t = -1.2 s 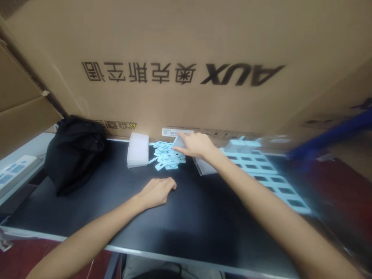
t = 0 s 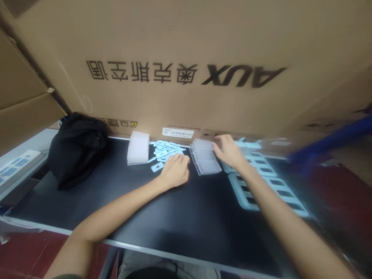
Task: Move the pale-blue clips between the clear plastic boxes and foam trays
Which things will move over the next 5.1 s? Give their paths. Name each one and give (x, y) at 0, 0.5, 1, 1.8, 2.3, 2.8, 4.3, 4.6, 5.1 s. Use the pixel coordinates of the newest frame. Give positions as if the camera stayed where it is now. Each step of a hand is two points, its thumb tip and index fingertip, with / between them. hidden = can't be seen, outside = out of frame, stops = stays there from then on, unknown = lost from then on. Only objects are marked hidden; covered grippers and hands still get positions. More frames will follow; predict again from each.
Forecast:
clear plastic box: (250, 149) (250, 149) (250, 149) (250, 149) (258, 146) (267, 142) (206, 151) stops
left hand: (184, 167)/(188, 166) (192, 155)/(193, 151) (184, 172)/(185, 173) (160, 181)/(164, 175) (162, 180)/(164, 178) (162, 181)/(164, 178) stops
right hand: (213, 144)/(213, 138) (212, 146)/(213, 139) (254, 150)/(266, 142) (238, 150)/(249, 150) unknown

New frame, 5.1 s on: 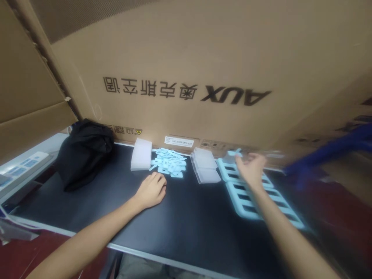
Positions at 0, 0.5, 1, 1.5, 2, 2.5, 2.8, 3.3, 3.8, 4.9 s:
clear plastic box: (232, 157) (231, 157) (210, 154) (187, 151) (185, 149) (204, 156) (204, 156) hidden hidden hidden
left hand: (164, 187)/(165, 187) (164, 187)/(165, 186) (163, 187)/(164, 186) (163, 187)/(165, 187) (163, 187)/(164, 187) (164, 187)/(165, 187) (163, 187)/(164, 188) (139, 164)/(135, 144) (155, 175)/(156, 161) (142, 149)/(139, 142)
right hand: (234, 155)/(246, 152) (222, 157)/(231, 159) unknown

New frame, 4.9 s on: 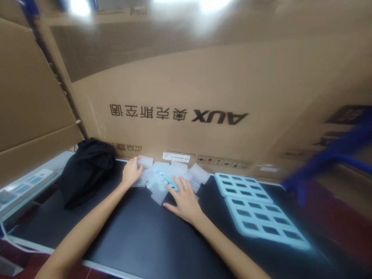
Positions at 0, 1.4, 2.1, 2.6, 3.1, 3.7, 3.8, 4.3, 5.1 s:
clear plastic box: hidden hidden hidden hidden (198, 199) (198, 199) (198, 199) (203, 206) (206, 209)
pale-blue slotted clip: hidden hidden hidden hidden hidden hidden hidden (189, 215) (191, 224)
left hand: (142, 165)/(139, 158) (164, 214)/(165, 195) (165, 206)/(168, 195) (162, 203)/(165, 194) (145, 200)/(144, 193) (151, 193)/(149, 189) (164, 203)/(163, 198) (189, 228)/(187, 220) (188, 230)/(192, 223)
right hand: (165, 204)/(165, 185) (179, 188)/(177, 176) (202, 175)/(203, 170) (176, 172)/(178, 159) (189, 185)/(189, 178) (189, 185)/(191, 174) (190, 185)/(191, 176) (203, 208)/(204, 204) (208, 211)/(202, 198)

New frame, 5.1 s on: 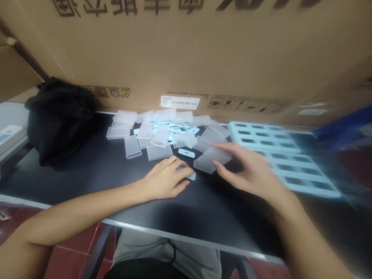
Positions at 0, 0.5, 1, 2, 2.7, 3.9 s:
clear plastic box: (211, 160) (189, 171) (187, 171) (180, 174) (181, 169) (251, 117)
pale-blue slotted clip: (190, 176) (183, 174) (185, 174) (190, 174) (190, 165) (259, 110)
left hand: (187, 181)/(191, 175) (187, 181)/(184, 165) (186, 180)/(184, 166) (183, 185)/(186, 167) (186, 177)/(186, 163) (185, 176)/(187, 169)
right hand: (215, 162)/(210, 146) (200, 175)/(184, 162) (196, 175)/(181, 162) (177, 130)/(171, 128) (203, 153)/(203, 149) (257, 117)/(253, 113)

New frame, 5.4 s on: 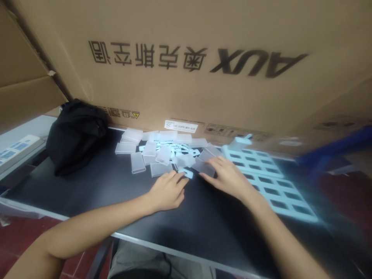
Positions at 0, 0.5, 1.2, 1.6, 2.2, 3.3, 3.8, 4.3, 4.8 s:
clear plastic box: (203, 167) (211, 170) (200, 179) (195, 181) (200, 179) (185, 179) (188, 179) (189, 181) (265, 150)
pale-blue slotted clip: (187, 173) (192, 185) (193, 187) (190, 186) (182, 180) (190, 180) (192, 181) (193, 180) (267, 147)
small pale-blue clip: hidden hidden hidden hidden hidden (197, 141) (194, 166) (198, 174) hidden
left hand: (184, 191)/(188, 180) (186, 193)/(189, 188) (188, 192)/(189, 182) (187, 192)/(188, 181) (187, 188)/(184, 173) (188, 191)/(186, 178) (188, 190)/(187, 178) (186, 191)/(185, 178) (187, 190)/(189, 182)
right hand: (202, 172)/(203, 166) (212, 175)/(209, 169) (205, 186)/(197, 173) (201, 187)/(192, 173) (210, 172)/(200, 166) (198, 153)/(195, 151) (194, 178)/(195, 180) (194, 185)/(190, 181) (265, 153)/(261, 148)

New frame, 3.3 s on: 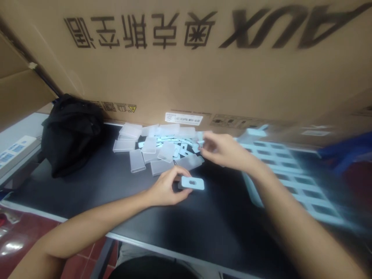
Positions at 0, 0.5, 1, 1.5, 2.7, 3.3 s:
clear plastic box: (186, 183) (191, 183) (192, 187) (282, 146) (271, 138) hidden
pale-blue slotted clip: (193, 183) (196, 184) (196, 186) (287, 142) (274, 132) hidden
small pale-blue clip: (201, 139) (192, 177) (198, 184) hidden hidden hidden
left hand: (190, 192)/(189, 178) (191, 192)/(190, 178) (188, 192)/(187, 178) (189, 192)/(191, 183) (189, 191)/(192, 187) (189, 192)/(194, 192)
right hand: (202, 150)/(198, 147) (197, 181)/(198, 183) (197, 189)/(192, 184) (283, 147)/(278, 141) (275, 132)/(274, 133) (256, 138)/(256, 135)

